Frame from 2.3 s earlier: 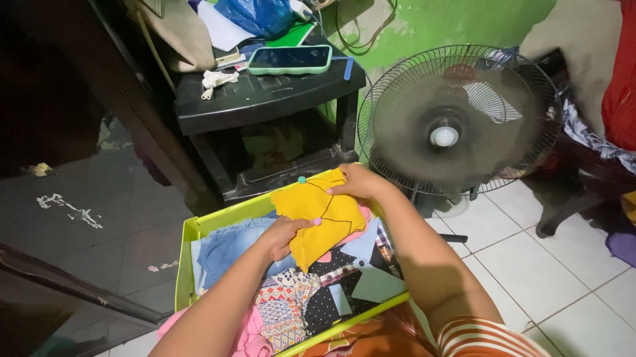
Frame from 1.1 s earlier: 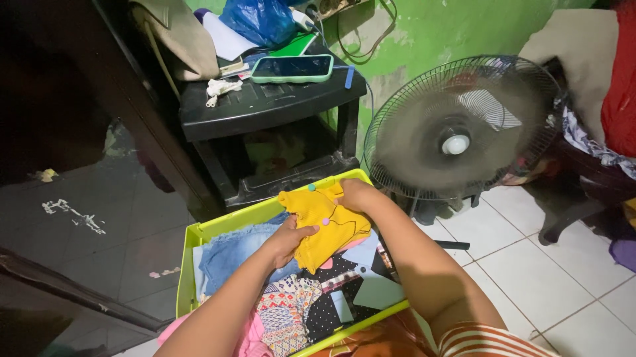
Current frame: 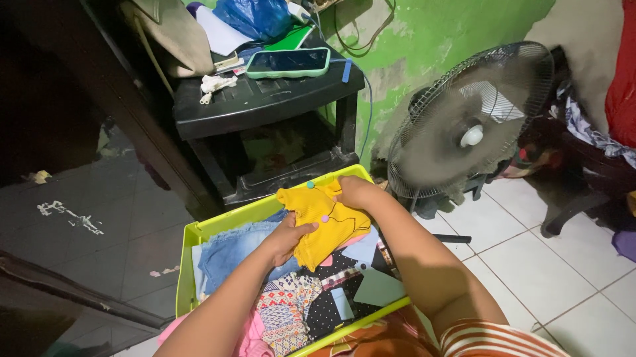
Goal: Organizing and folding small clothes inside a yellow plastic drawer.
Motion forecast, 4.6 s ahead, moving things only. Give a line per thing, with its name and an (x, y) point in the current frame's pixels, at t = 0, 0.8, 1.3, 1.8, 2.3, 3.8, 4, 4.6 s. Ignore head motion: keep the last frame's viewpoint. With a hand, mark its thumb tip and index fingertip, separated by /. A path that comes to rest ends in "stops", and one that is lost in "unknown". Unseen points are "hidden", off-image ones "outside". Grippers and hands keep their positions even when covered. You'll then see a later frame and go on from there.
yellow garment with pom-poms: (324, 220) (319, 217) (302, 200) (313, 208) (317, 214) (313, 212) (305, 208) (365, 282)
left hand: (316, 225)/(315, 210) (308, 216)/(312, 203) (283, 205)/(291, 188) (298, 217)/(304, 202) (305, 223)/(311, 216) (308, 214)/(311, 205) (293, 211)/(302, 211) (357, 286)/(345, 291)
right hand: (335, 201)/(341, 184) (332, 199)/(338, 185) (329, 156)/(322, 171) (326, 188)/(321, 172) (327, 190)/(329, 174) (330, 184)/(334, 176) (345, 165)/(348, 156) (337, 172)/(340, 168)

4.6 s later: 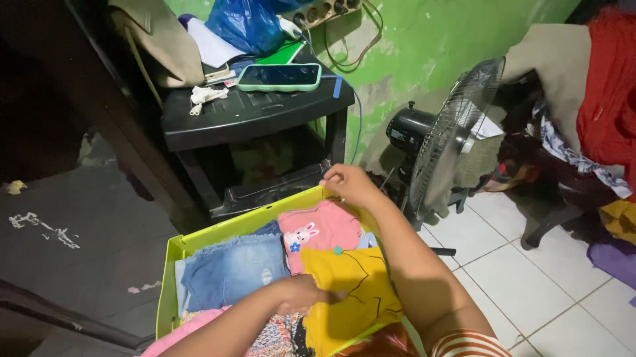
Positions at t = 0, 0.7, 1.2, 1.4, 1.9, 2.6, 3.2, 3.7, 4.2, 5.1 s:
yellow garment with pom-poms: (350, 295) (343, 300) (336, 299) stops
pink bunny garment: (320, 232) (320, 232) (320, 232) (320, 232) (320, 232) (320, 232) (310, 239) stops
left hand: (342, 299)/(330, 304) (333, 313)/(285, 328) (322, 303)/(330, 278) (286, 244)/(281, 224) (277, 246)/(255, 231) (278, 247)/(257, 231) (288, 240)/(281, 230) (287, 218)/(300, 233) (269, 211)/(307, 227) (307, 248)/(282, 225)
right hand: (323, 183)/(326, 180) (314, 253)/(300, 217) (315, 251)/(300, 216) (315, 251)/(300, 215) (315, 250)/(301, 216) (281, 252)/(290, 210) (303, 238)/(299, 206) (306, 231)/(302, 208) (299, 236)/(303, 190) (295, 237)/(285, 224)

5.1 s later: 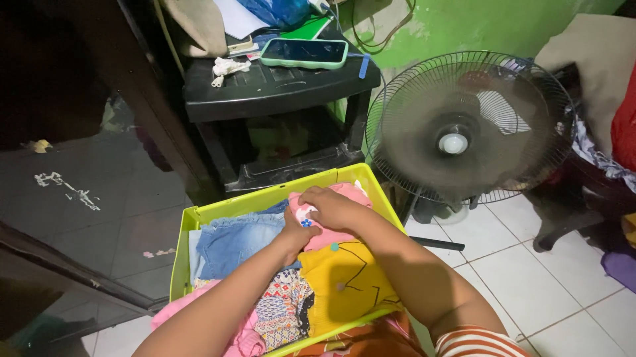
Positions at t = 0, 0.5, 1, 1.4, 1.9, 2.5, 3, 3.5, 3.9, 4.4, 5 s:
left hand: (321, 230)/(297, 206) (304, 211)/(319, 204) (290, 207)/(312, 195) (318, 212)/(327, 215) (334, 236)/(296, 201) (334, 247)/(334, 218) (306, 226)/(297, 213) (281, 240)/(268, 211) (287, 242)/(274, 212) (286, 241)/(275, 210) (285, 239)/(279, 215)
right hand: (310, 219)/(301, 205) (328, 202)/(323, 181) (340, 198)/(311, 181) (341, 211)/(345, 165) (348, 212)/(342, 187) (349, 239)/(337, 207) (345, 240)/(337, 214) (302, 242)/(304, 223) stops

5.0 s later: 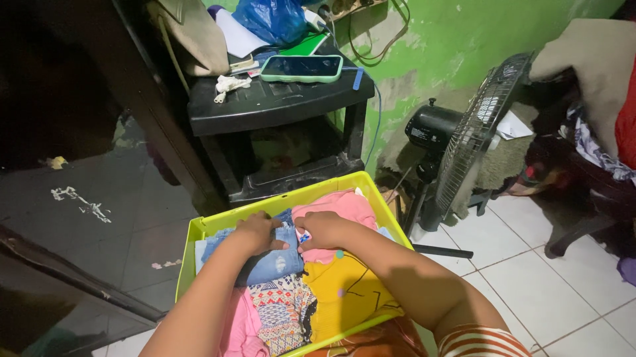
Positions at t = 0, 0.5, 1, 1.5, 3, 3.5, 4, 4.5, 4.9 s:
left hand: (287, 250)/(281, 226) (283, 250)/(283, 226) (284, 250)/(282, 226) (286, 258)/(283, 246) (266, 269)/(253, 242) (240, 264)/(223, 234) (278, 303)/(270, 254) (278, 278)/(271, 254) (271, 279)/(272, 250)
right hand: (302, 252)/(303, 233) (302, 252)/(303, 232) (302, 253)/(303, 233) (303, 255)/(295, 232) (283, 273)/(311, 262) (284, 266)/(311, 257) (281, 262)/(296, 248) (281, 260)/(289, 248) (282, 258)/(287, 249)

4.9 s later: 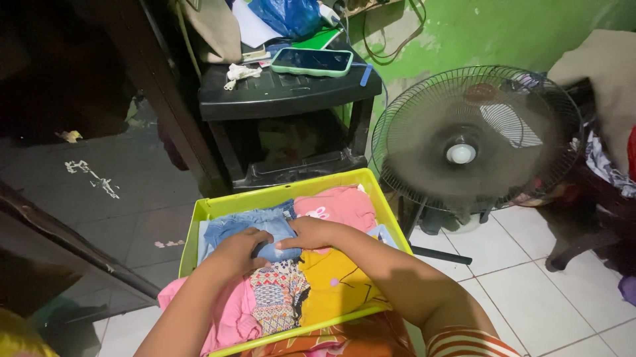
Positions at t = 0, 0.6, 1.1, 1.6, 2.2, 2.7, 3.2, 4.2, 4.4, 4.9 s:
medium-blue denim shorts: (253, 236) (256, 227) (260, 233) (260, 229) (278, 215) (288, 223) (332, 270) (274, 229) (260, 229) (255, 249)
left hand: (266, 268)/(269, 240) (269, 242)/(267, 225) (257, 260)/(265, 230) (244, 239)/(255, 224) (264, 229)/(247, 201) (281, 251)/(275, 228) (297, 282)/(305, 272) (251, 231)/(230, 215) (228, 210)/(206, 197) (209, 201)/(190, 195)
right hand: (279, 249)/(285, 241) (277, 229)/(281, 200) (285, 249)/(276, 225) (287, 249)/(274, 221) (310, 201)/(306, 179) (324, 201)/(308, 194) (324, 199)/(313, 196) (292, 215)/(278, 199) (284, 221)/(269, 212) (277, 235)/(262, 225)

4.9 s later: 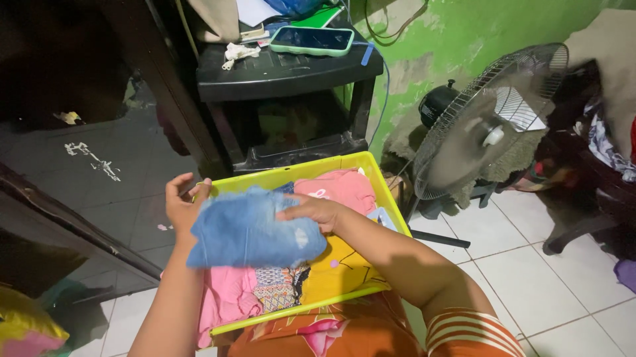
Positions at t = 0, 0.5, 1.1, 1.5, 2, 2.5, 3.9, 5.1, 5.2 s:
medium-blue denim shorts: (256, 230) (262, 278) (264, 276) (265, 276) (266, 277) (265, 276) (265, 275) (262, 206) (258, 203)
left hand: (209, 183)/(191, 176) (268, 257)/(275, 225) (267, 272)/(270, 238) (268, 272)/(271, 238) (269, 273)/(273, 237) (264, 220)/(250, 198) (266, 268)/(269, 240) (237, 202)/(230, 172) (246, 200)/(221, 173)
right hand: (278, 215)/(263, 206) (282, 261)/(273, 241) (273, 219)/(283, 191) (288, 239)/(274, 210) (283, 236)/(278, 203) (278, 234)/(276, 218) (285, 238)/(274, 209) (280, 195)/(269, 177) (278, 188)/(270, 170)

